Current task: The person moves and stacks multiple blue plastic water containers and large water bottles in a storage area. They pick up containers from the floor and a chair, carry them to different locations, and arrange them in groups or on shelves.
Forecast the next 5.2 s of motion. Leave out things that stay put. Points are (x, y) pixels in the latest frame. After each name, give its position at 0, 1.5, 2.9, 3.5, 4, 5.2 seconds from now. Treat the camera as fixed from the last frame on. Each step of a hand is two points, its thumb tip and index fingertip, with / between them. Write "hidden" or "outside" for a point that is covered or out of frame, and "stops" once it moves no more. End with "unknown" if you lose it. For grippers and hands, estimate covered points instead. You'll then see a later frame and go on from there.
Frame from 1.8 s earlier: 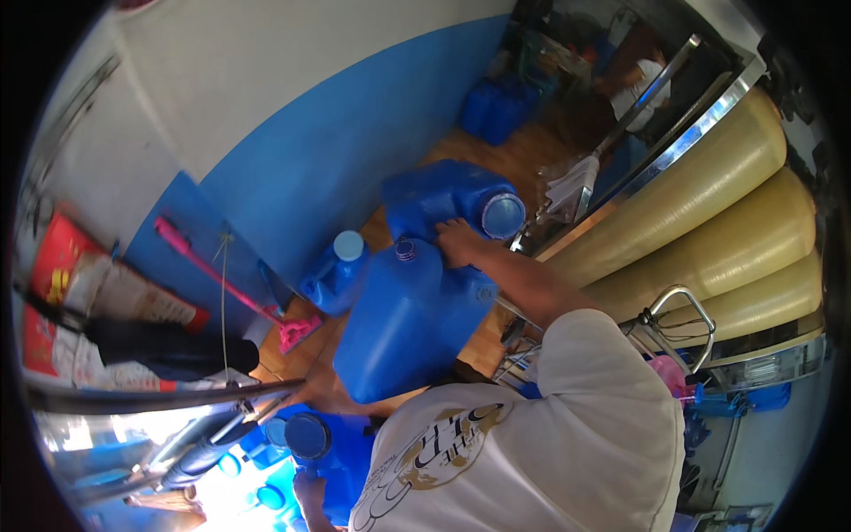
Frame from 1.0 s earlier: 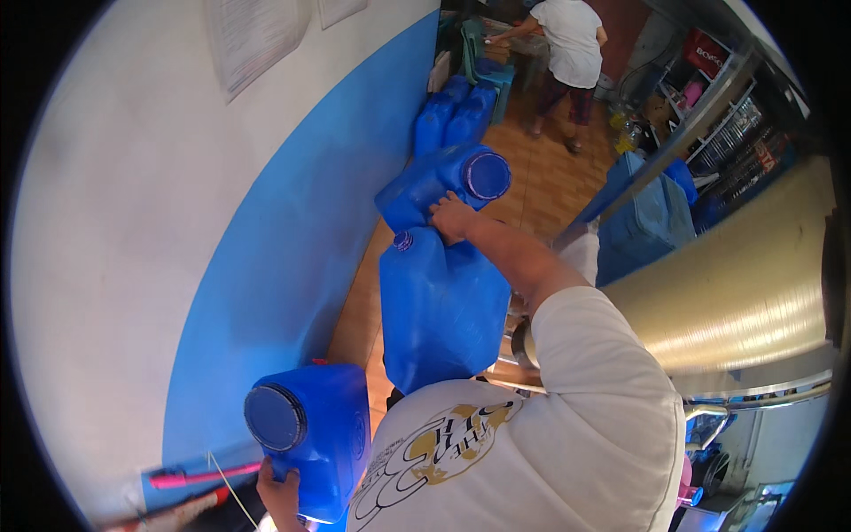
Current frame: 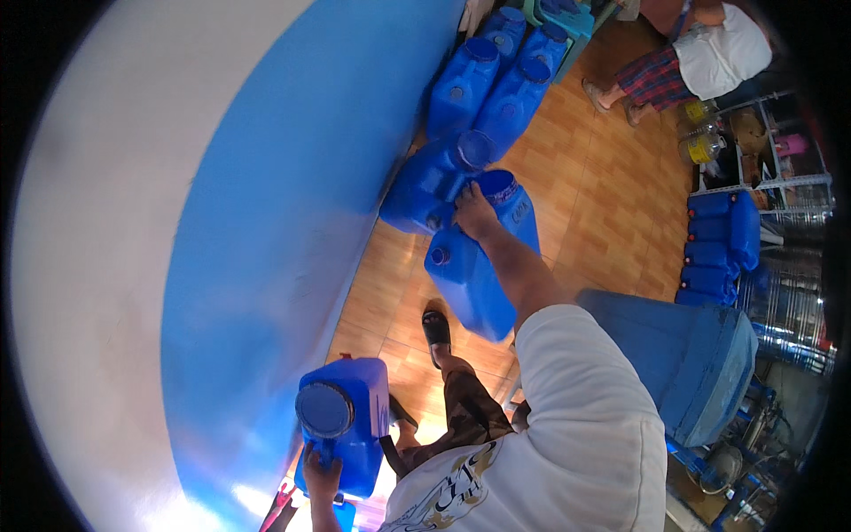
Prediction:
blue water container: (432, 182) (427, 138) hidden hidden hidden hidden
blue water container: (481, 259) (477, 171) hidden hidden hidden hidden
blue water container: (343, 423) (386, 236) hidden hidden hidden hidden
blue water container: hidden hidden outside outside outside (403, 526)
blue water container: hidden hidden (335, 522) (335, 522) (335, 522) outside
left hand: (338, 461)/(323, 454) (390, 346)/(374, 325) outside outside outside outside
right hand: (461, 219)/(461, 215) (467, 192)/(485, 184) (328, 492)/(319, 482) outside (328, 528)/(339, 521) outside

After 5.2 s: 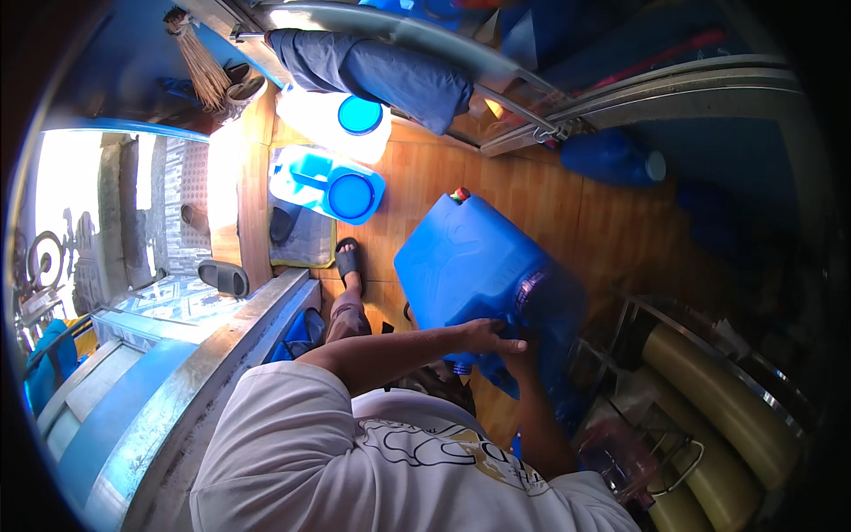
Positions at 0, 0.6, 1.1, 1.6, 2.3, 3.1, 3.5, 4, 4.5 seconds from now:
blue water container: (476, 277) (485, 281) (471, 267) (431, 271) (471, 306) (578, 322) (698, 292) (763, 276) (770, 262)
blue water container: (543, 366) (518, 384) (530, 319) (524, 260) (562, 381) (555, 442) (642, 388) (718, 327) (744, 302)
blue water container: (327, 185) (332, 195) (336, 250) (326, 221) (309, 245) (329, 201) (421, 190) (525, 176) (628, 147)
white water container with blue cap: (335, 122) (335, 122) (335, 122) (308, 108) (256, 135) (208, 137) hidden hidden hidden
left hand: (522, 349)/(505, 327) (315, 194)/(321, 185) (288, 157)/(295, 154) (321, 117)/(318, 114) (297, 149)/(288, 147) (278, 203)/(269, 207) (403, 224)/(392, 233) (573, 200)/(563, 208) (665, 186)/(659, 193)
right hand: (492, 338)/(509, 320) (489, 335)/(499, 329) (468, 309)/(487, 302) (453, 290)/(469, 278) (504, 369)/(525, 356) (583, 411)/(579, 405) (687, 372)/(683, 363) (758, 324)/(752, 317) (771, 296)/(764, 291)

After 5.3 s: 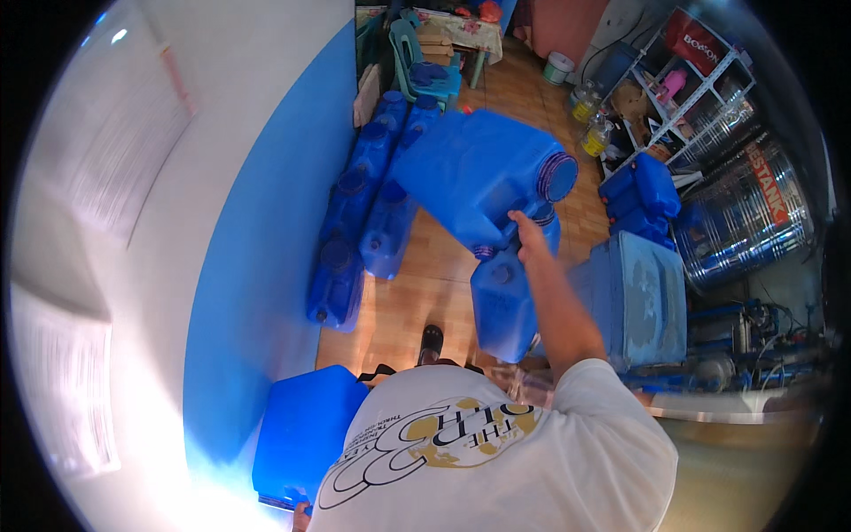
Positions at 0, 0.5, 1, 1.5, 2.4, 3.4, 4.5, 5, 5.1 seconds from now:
blue water container: (481, 177) (469, 118) (428, 72) (380, 55) stops
blue water container: (511, 295) (517, 200) (483, 132) (429, 77) (425, 64) (420, 69) stops
blue water container: (306, 436) (318, 319) (341, 245) (358, 176) (376, 150) (377, 158) (408, 118) (405, 107) (399, 107)
white water container with blue cap: hidden hidden hidden (332, 217) (338, 173) (341, 193) (359, 142) (352, 106) (353, 102)
left hand: (308, 488)/(315, 492) (313, 368)/(320, 372) (342, 279)/(343, 284) (363, 169)/(355, 189) (375, 134)/(369, 147) (376, 149)/(372, 163) (365, 116)/(341, 115) (351, 88)/(340, 85) (352, 85)/(341, 82)
right hand: (509, 210)/(508, 214) (491, 140)/(495, 148) (443, 78)/(454, 87) (420, 48)/(422, 50) (420, 50)/(427, 48) (412, 52)/(419, 59) (404, 102)/(405, 107) (399, 89)/(400, 93) (392, 87)/(392, 92)

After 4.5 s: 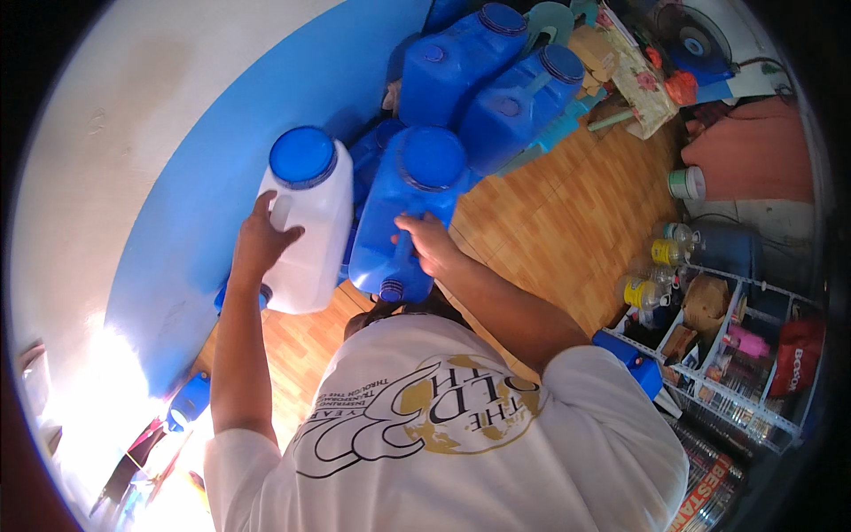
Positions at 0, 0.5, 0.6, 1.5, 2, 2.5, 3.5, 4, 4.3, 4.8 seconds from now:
blue water container: (406, 213) (422, 182) (414, 176) (404, 185) hidden hidden hidden hidden hidden hidden
white water container with blue cap: (306, 223) (349, 129) (356, 122) (339, 139) hidden hidden hidden hidden hidden hidden
left hand: (303, 228)/(277, 196) (342, 119)/(334, 98) (349, 113)/(340, 91) (294, 394)/(285, 393) (263, 451)/(265, 452) (268, 465)/(278, 463) (264, 512)/(272, 508) outside outside outside
right hand: (390, 218)/(394, 217) (415, 170)/(417, 172) (407, 159)/(407, 162) (402, 262)/(413, 258) (262, 285)/(267, 278) (168, 386)/(167, 379) (204, 525)/(202, 521) outside outside outside

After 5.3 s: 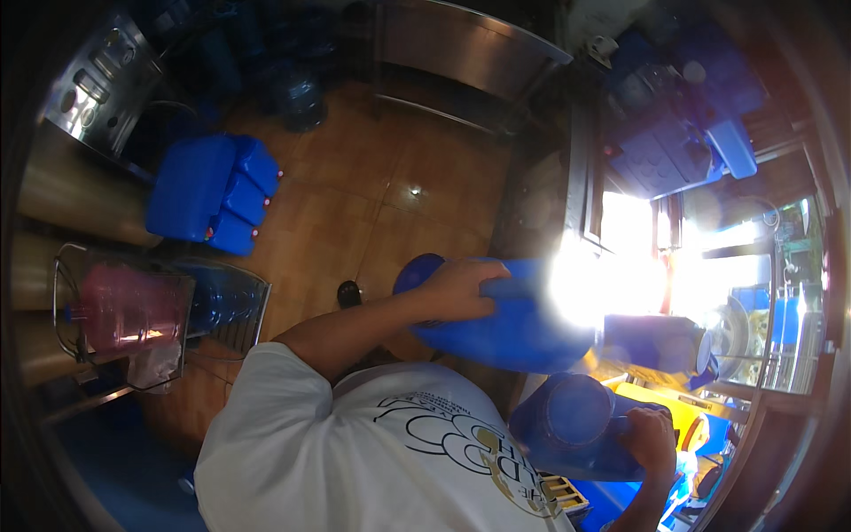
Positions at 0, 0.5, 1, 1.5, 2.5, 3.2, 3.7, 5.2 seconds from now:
blue water container: (495, 313) (324, 184) (305, 160) (318, 127) (311, 117) (331, 94) (339, 89) hidden
blue water container: (582, 426) (475, 207) (378, 120) (339, 96) (342, 69) (347, 64) (347, 64) hidden
clear round water bottle: (300, 98) (300, 98) (300, 98) (300, 98) (250, 113) (250, 109) (250, 109) hidden
dark blue water container: (652, 346) (652, 346) (652, 346) (652, 346) (652, 346) (652, 346) (652, 346) (669, 348)
left hand: (491, 307)/(503, 286) (325, 180)/(340, 173) (304, 154)/(312, 149) (320, 122)/(324, 118) (234, 105)/(227, 97) (321, 101)/(321, 118) (304, 140)/(306, 142) (692, 352)/(705, 337)
right hand: (629, 432)/(629, 421) (494, 197)/(498, 183) (375, 114)/(381, 107) (339, 89)/(343, 82) (344, 66)/(348, 56) (336, 98)/(337, 89) (383, 230)/(398, 238) (689, 422)/(687, 440)

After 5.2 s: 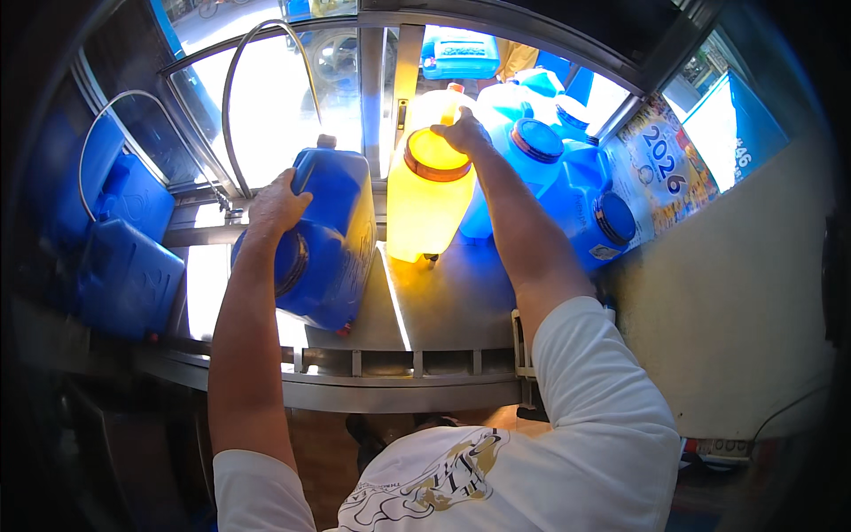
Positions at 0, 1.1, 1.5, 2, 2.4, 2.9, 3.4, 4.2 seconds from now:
dark blue water container: (314, 237) (169, 271) (169, 271) (169, 271) (169, 271) (166, 282) (125, 264) (147, 206)
yellow water container: (431, 180) (306, 243) (269, 261) (240, 260) stops
blue water container: (516, 157) (491, 163) (448, 171) (350, 266) (231, 290) stops
blue water container: (582, 206) (582, 206) (582, 206) (582, 206) (539, 201) (413, 247) (321, 275) (346, 269)
left hand: (307, 196)/(285, 168) (295, 299)/(269, 245) (242, 299)/(217, 248) (347, 294)/(324, 233) (310, 249)/(279, 215) (140, 302)/(120, 298) (106, 281)/(99, 276) (185, 417)/(188, 349)
right hand: (431, 127)/(462, 111) (501, 114)/(530, 95) (439, 154)/(450, 156) (509, 143)/(524, 133) (553, 176)/(563, 156) (414, 221)/(426, 186) (311, 246)/(335, 216) (540, 124)/(549, 120)

